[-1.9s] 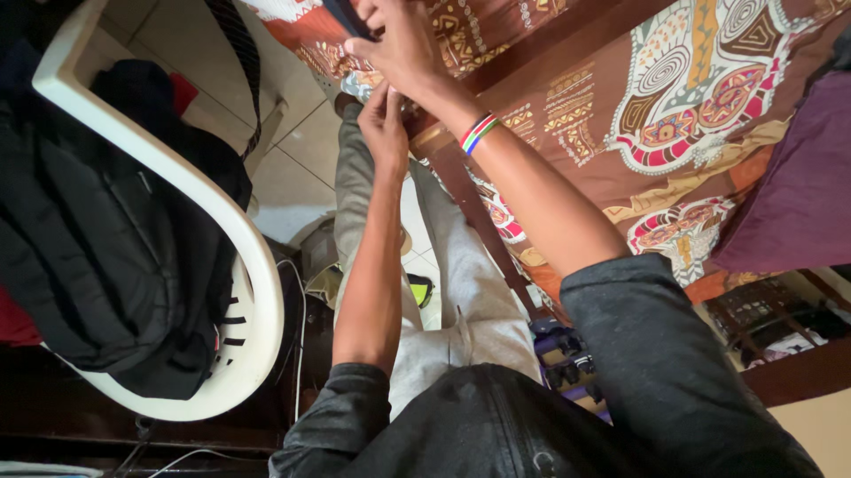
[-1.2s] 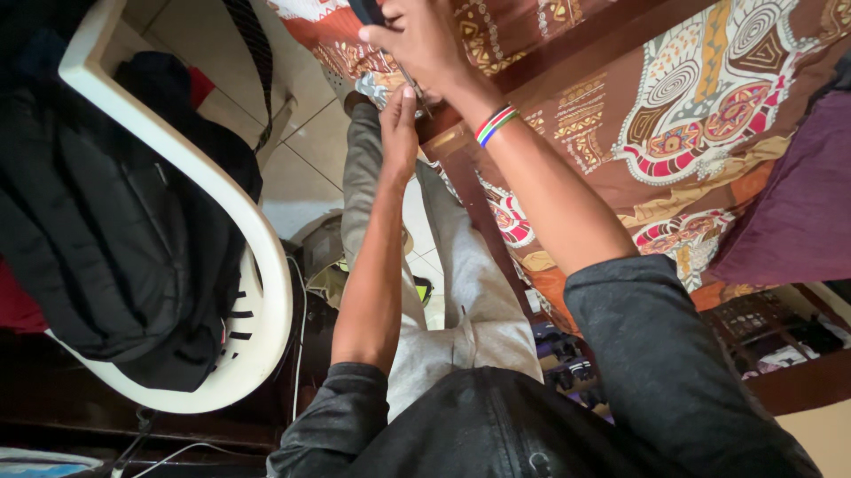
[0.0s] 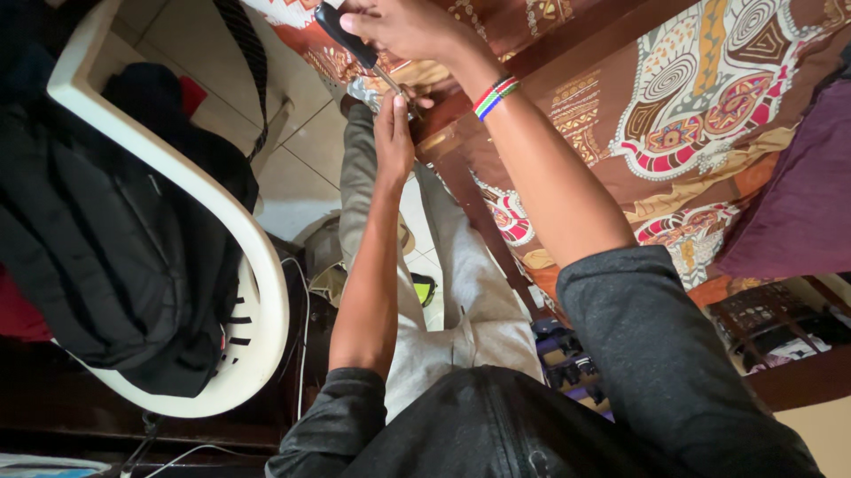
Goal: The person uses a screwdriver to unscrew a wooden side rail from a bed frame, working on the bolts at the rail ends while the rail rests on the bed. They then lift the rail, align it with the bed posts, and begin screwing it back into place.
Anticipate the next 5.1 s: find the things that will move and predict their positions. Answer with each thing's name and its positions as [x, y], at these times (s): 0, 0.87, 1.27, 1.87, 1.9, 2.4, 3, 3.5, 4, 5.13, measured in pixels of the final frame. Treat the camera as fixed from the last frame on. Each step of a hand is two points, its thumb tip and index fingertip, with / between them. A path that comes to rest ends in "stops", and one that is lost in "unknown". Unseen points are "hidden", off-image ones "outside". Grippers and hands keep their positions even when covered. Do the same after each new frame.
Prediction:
black-handled screwdriver: [367, 56] [370, 50] [376, 51] [383, 51] [382, 51] [384, 71] [367, 16] [367, 52] hidden [346, 15]
left hand: [398, 95]/[415, 95] [401, 89]/[405, 88] [405, 96]/[414, 88] [400, 95]/[421, 88] [400, 96]/[423, 88] [409, 104]/[418, 90] [418, 110]/[420, 97] [410, 103]/[422, 96] [413, 109]/[424, 97] [408, 96]/[405, 83]
right hand: [347, 23]/[348, 30] outside/[299, 33] unknown

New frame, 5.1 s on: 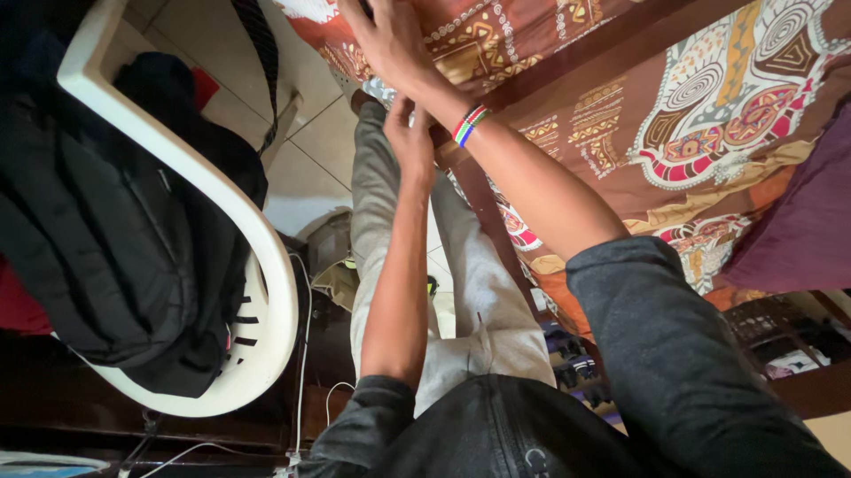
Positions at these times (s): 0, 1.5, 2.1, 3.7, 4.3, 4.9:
black-handled screwdriver: [367, 11] [355, 13] [390, 50] hidden [514, 74] [536, 88]
left hand: [425, 96]/[422, 82] [421, 94]/[420, 92] [420, 91]/[432, 79] [453, 119]/[454, 87] [471, 132]/[477, 104] [452, 135]/[473, 116]
right hand: outside outside/[356, 23] [351, 2]/[366, 47] unknown

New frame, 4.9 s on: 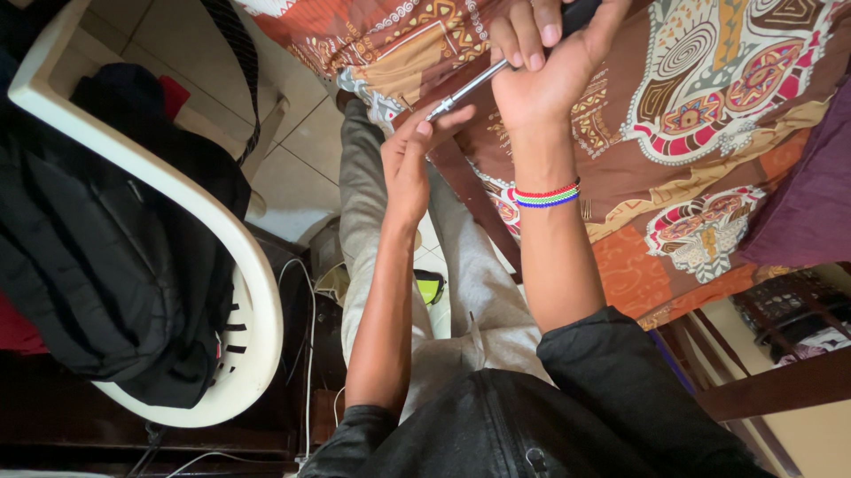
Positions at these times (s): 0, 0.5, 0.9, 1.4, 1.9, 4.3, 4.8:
black-handled screwdriver: [505, 64] [500, 66] [387, 46] [368, 41] [335, 27] hidden hidden
left hand: [423, 122]/[446, 100] [431, 125]/[447, 105] [402, 98]/[404, 92] [396, 92]/[401, 90] [378, 87]/[369, 64] unknown
right hand: outside/[565, 12] outside/[559, 3] [370, 11]/[360, 15] [335, 14]/[341, 17] [333, 38]/[327, 6] [399, 95]/[410, 96] [393, 100]/[414, 101]

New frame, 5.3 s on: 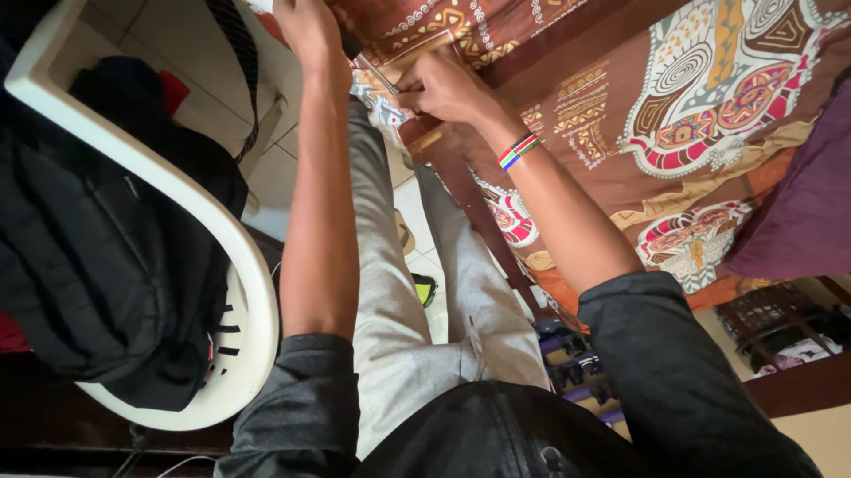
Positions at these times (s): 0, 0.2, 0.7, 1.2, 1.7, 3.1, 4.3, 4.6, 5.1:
black-handled screwdriver: [359, 56] [359, 61] [351, 62] [353, 63] [365, 65] [379, 54] [459, 76] [454, 81] [384, 39]
left hand: outside outside/[313, 4] outside/[305, 11] outside/[311, 3] outside [393, 89]/[407, 72] [470, 125]/[467, 102] [462, 150]/[455, 132] [404, 81]/[404, 74]
right hand: [397, 102]/[411, 97] [391, 103]/[408, 104] [395, 97]/[406, 102] [395, 99]/[406, 104] [398, 108]/[412, 115] [452, 37]/[407, 24] [479, 28]/[450, 12] outside/[431, 14] outside/[351, 6]

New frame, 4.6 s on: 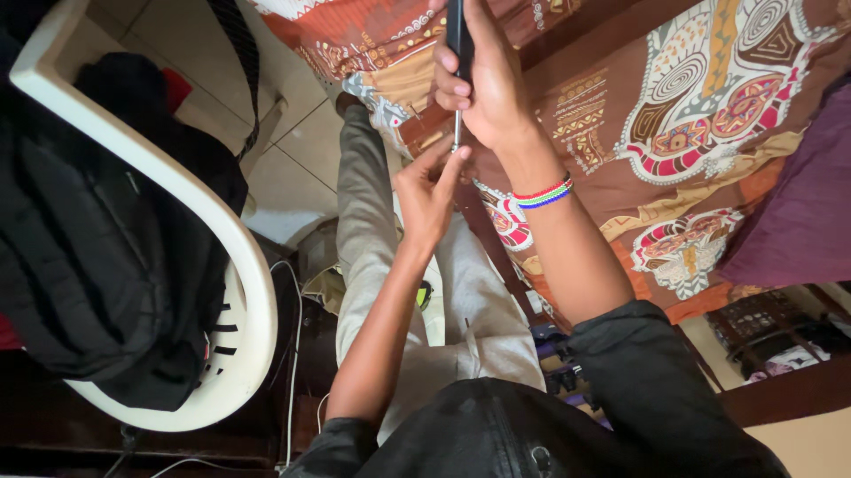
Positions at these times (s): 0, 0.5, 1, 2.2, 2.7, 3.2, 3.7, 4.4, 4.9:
black-handled screwdriver: [459, 82] [389, 42] [384, 50] outside [349, 13] hidden hidden [192, 105] [353, 57]
left hand: [464, 152]/[457, 134] [407, 84]/[407, 76] [399, 94]/[416, 91] [410, 107]/[409, 92] [370, 90]/[359, 74] [357, 64]/[367, 48] [351, 67]/[362, 47] [372, 82]/[362, 85] [353, 63]/[365, 58]
right hand: outside/[437, 16] outside/[357, 8] outside/[339, 21] outside outside [353, 69]/[355, 61] [469, 156]/[468, 151] [288, 78]/[305, 79] [367, 43]/[372, 21]

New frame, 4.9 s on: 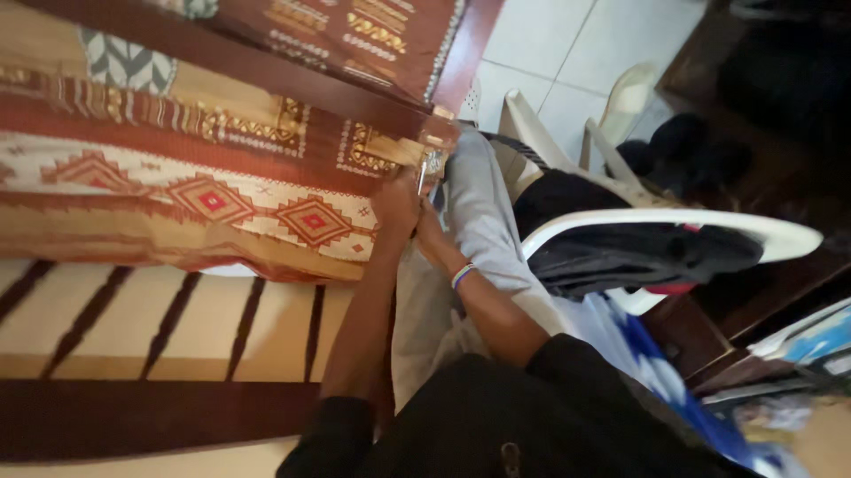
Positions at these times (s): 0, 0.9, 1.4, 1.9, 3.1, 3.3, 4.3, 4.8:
black-handled screwdriver: [422, 183] [430, 184] [484, 175] [538, 169] [506, 175] [545, 206] [611, 208] [589, 206]
dark wooden bed rail: [293, 77] [298, 74] [312, 79] [357, 75] outside outside outside outside
left hand: [425, 178]/[421, 162] [517, 34]/[503, 22] [503, 42]/[477, 25] [541, 27]/[501, 7] [520, 103]/[535, 67] [521, 97]/[528, 67] [608, 90]/[590, 54] [602, 93]/[585, 66]
right hand: [409, 186]/[399, 180] [416, 186]/[418, 190] [469, 144]/[461, 151] [523, 136]/[521, 137] [506, 195]/[485, 201] [533, 226]/[535, 215] [608, 214]/[615, 201] [588, 217]/[585, 205]

